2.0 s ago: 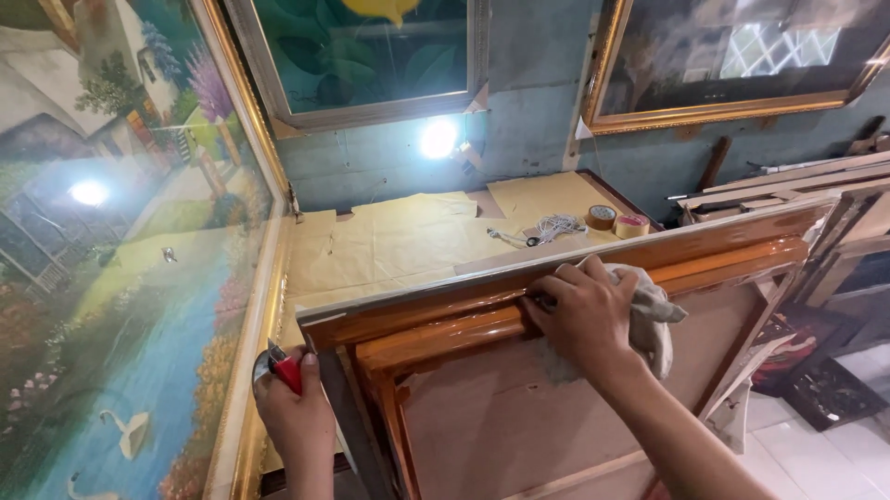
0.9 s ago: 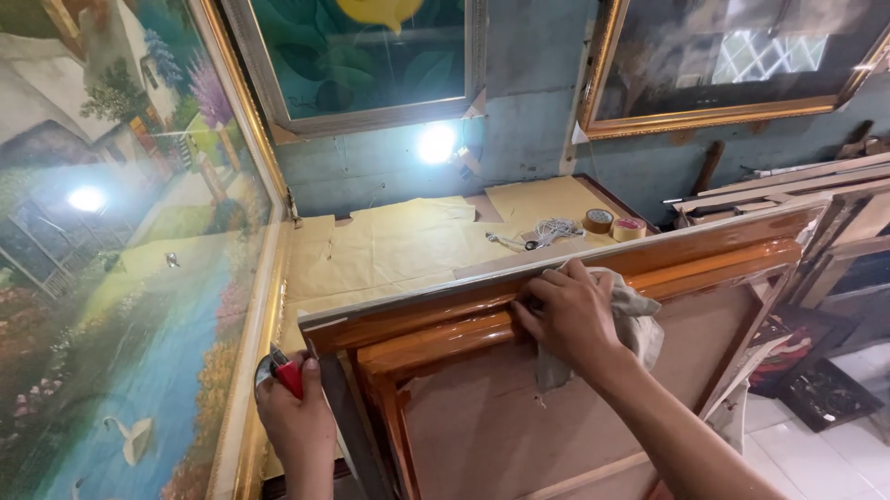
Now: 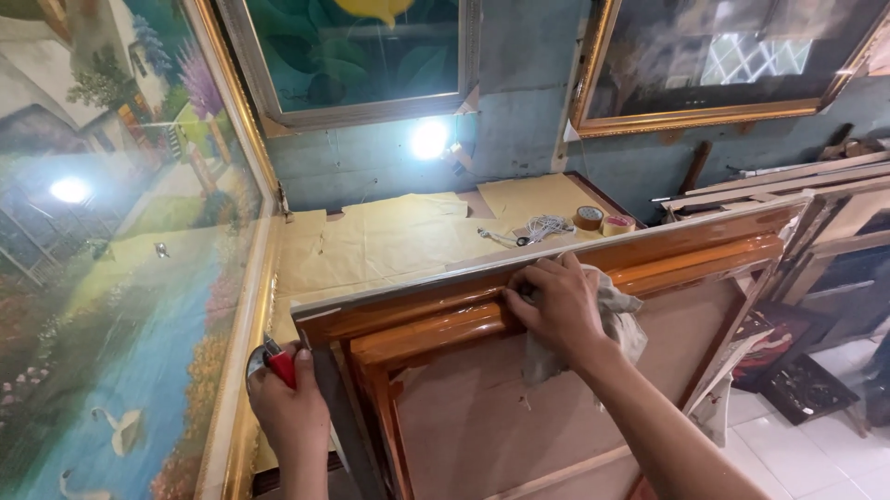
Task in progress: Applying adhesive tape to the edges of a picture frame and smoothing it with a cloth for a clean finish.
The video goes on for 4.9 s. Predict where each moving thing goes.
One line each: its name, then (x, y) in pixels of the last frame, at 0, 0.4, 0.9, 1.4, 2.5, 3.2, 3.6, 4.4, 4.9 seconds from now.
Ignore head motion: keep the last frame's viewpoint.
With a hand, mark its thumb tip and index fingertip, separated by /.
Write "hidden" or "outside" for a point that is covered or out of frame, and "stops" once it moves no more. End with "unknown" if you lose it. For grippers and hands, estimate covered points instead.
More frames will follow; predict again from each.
grey cloth: (612, 322) (611, 323) (614, 316) (625, 306) (627, 302) (617, 314) (618, 312) (623, 311) (615, 309)

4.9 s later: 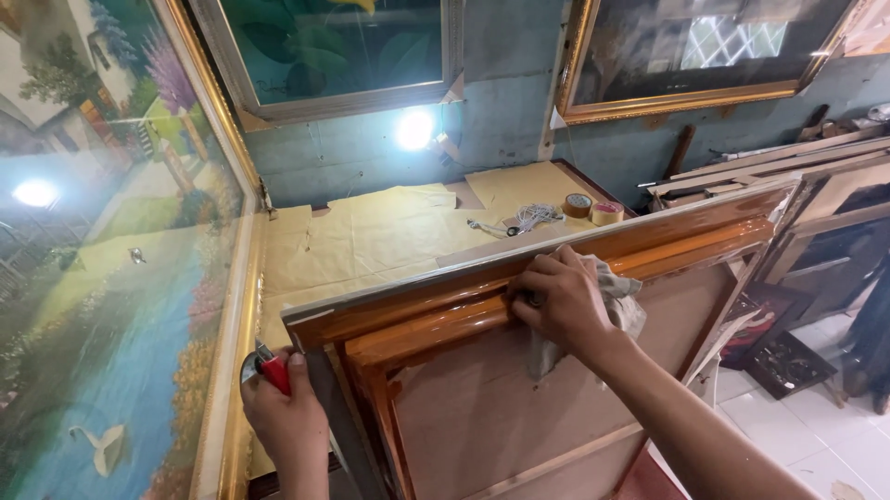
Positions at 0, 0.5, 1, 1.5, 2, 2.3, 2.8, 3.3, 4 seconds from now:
grey cloth: (612, 303) (616, 303) (614, 309) (609, 420) (567, 312) (418, 357) (620, 295) (400, 354) (439, 348)
red utility knife: (273, 371) (272, 371) (278, 371) (270, 372) (276, 371) (273, 373) (276, 371) (277, 373) (253, 410)
left hand: (291, 357)/(290, 355) (291, 358)/(290, 354) (292, 358)/(289, 353) (291, 360)/(292, 354) (293, 358)/(292, 355) (291, 358)/(289, 354) (298, 357)/(299, 354) (293, 361)/(294, 356) (274, 386)/(268, 390)
right hand: (514, 301)/(510, 293) (512, 290)/(522, 282) (511, 291)/(518, 287) (590, 264)/(558, 283) (551, 283)/(550, 273) (378, 350)/(366, 327) (619, 264)/(620, 250) (312, 352)/(296, 355) (395, 336)/(375, 332)

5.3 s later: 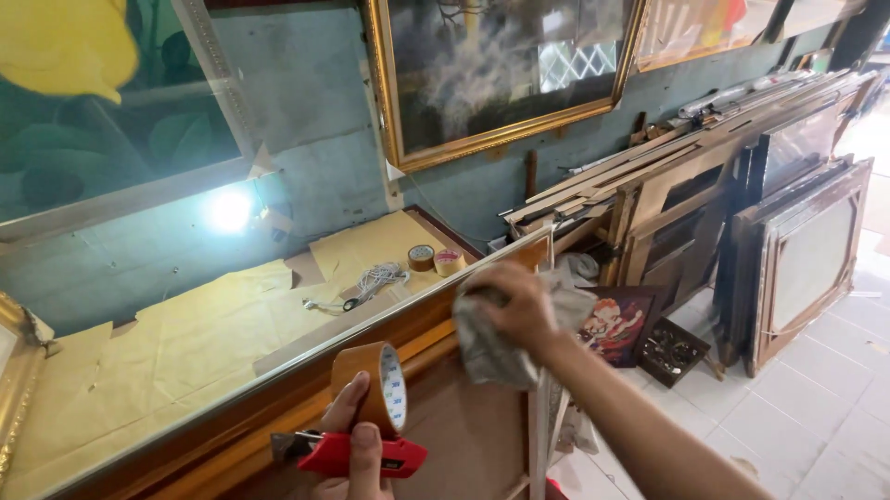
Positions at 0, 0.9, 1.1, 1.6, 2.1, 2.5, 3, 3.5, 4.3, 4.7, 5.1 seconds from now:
grey cloth: (501, 336) (552, 298) (587, 256) (466, 345) (340, 434) outside outside outside (507, 479) (507, 466) (521, 466)
red utility knife: (355, 454) (504, 345) (481, 378) outside outside outside outside outside (475, 437) (482, 435) (487, 433)
brown tape roll: (370, 389) (503, 301) (474, 329) (318, 452) outside outside outside (315, 494) (424, 393) (431, 386) (435, 384)
left hand: (368, 426)/(362, 388) (508, 321)/(485, 303) (487, 349)/(459, 332) (317, 490)/(291, 455) outside outside outside outside/(286, 468) (460, 459)/(442, 377) (487, 431)/(452, 372) (459, 448)/(459, 365)
right hand: (468, 297)/(468, 290) (536, 267)/(532, 245) (583, 221)/(594, 205) (348, 388)/(340, 385) (247, 450)/(216, 453) outside outside outside/(316, 432) (475, 418)/(511, 406) (474, 412)/(480, 348) (488, 374)/(486, 352)

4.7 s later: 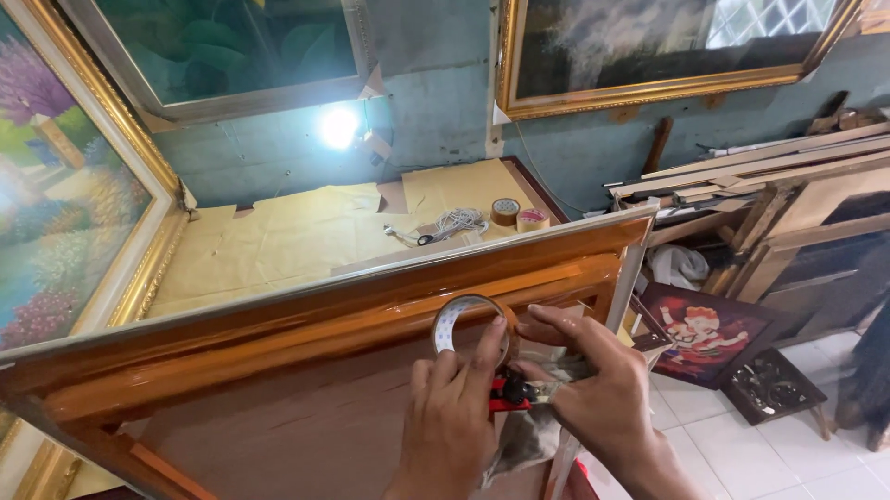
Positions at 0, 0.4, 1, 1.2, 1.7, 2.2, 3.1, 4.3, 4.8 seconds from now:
grey cloth: (528, 431) (545, 436) (551, 444) (554, 426) (652, 379) (645, 319) (652, 312) (656, 324) (649, 382)
red utility knife: (512, 393) (519, 393) (506, 366) (518, 362) (446, 327) (503, 310) (508, 291) (502, 284) (489, 323)
brown tape roll: (474, 331) (480, 330) (476, 328) (502, 332) (473, 326) (480, 287) stops
left hand: (519, 391)/(498, 323) (488, 397)/(508, 319) (477, 395)/(501, 316) (501, 380)/(514, 343) (477, 328)/(460, 345) (507, 313)/(505, 289) (506, 295)/(502, 272) (506, 294)/(491, 265) (500, 326)/(491, 304)
right hand: (511, 369)/(535, 309) (537, 337)/(541, 314) (533, 356)/(521, 326) (548, 340)/(547, 335) (689, 274)/(682, 283) (668, 240)/(676, 208) (663, 232)/(683, 204) (657, 222)/(653, 228) (649, 315)/(648, 341)

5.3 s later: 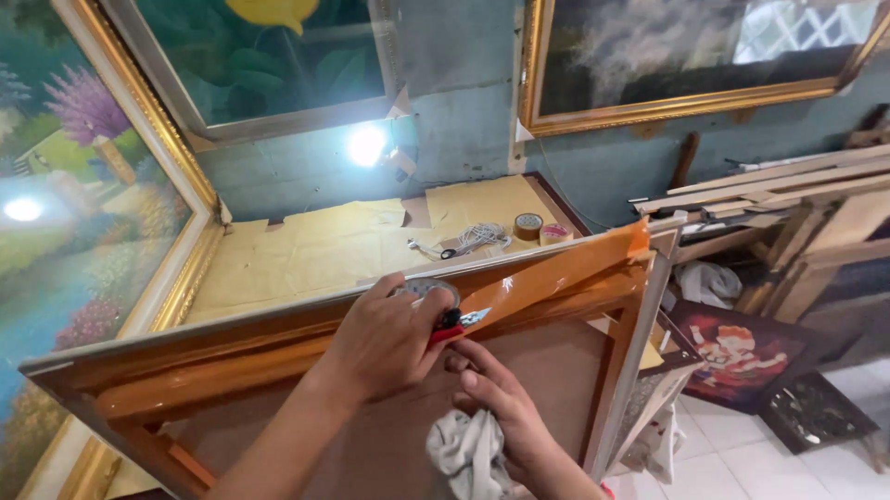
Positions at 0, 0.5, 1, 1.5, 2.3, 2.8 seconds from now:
grey cloth: (469, 453) (612, 360) (625, 354) (649, 351) (653, 346) (655, 345)
red utility knife: (448, 331) (480, 333) (481, 326) (483, 328) (511, 377) (491, 335)
brown tape roll: (424, 301) (460, 298) (463, 287) (476, 287) (501, 324) (473, 300)
left hand: (447, 328)/(442, 309) (474, 354)/(478, 316) (479, 342)/(481, 302) (500, 334)/(489, 300) (530, 366)/(517, 350) (496, 345)/(495, 314)
right hand: (475, 377)/(458, 343) (645, 284)/(644, 278) (622, 252)/(627, 250) (676, 250)/(673, 255) (664, 249)/(666, 250) (665, 246)/(668, 248)

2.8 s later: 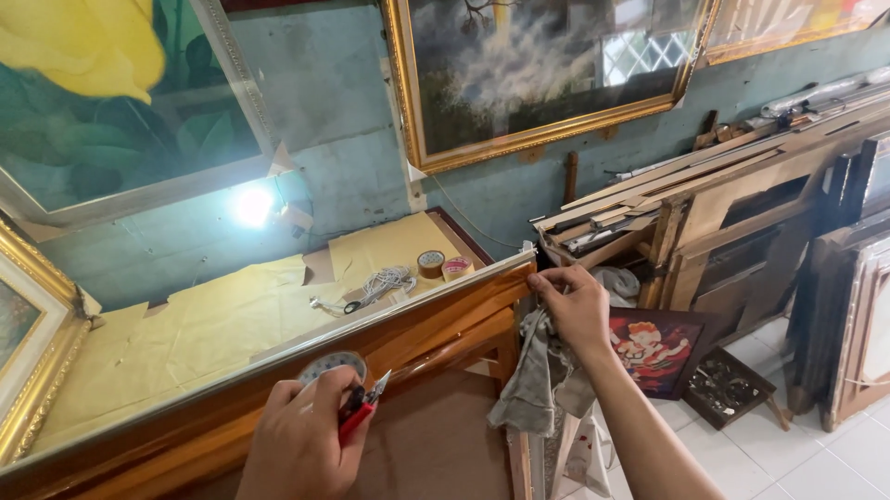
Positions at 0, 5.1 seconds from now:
grey cloth: (540, 378) outside
right hand: (531, 278)/(536, 279) (402, 434)/(411, 419)

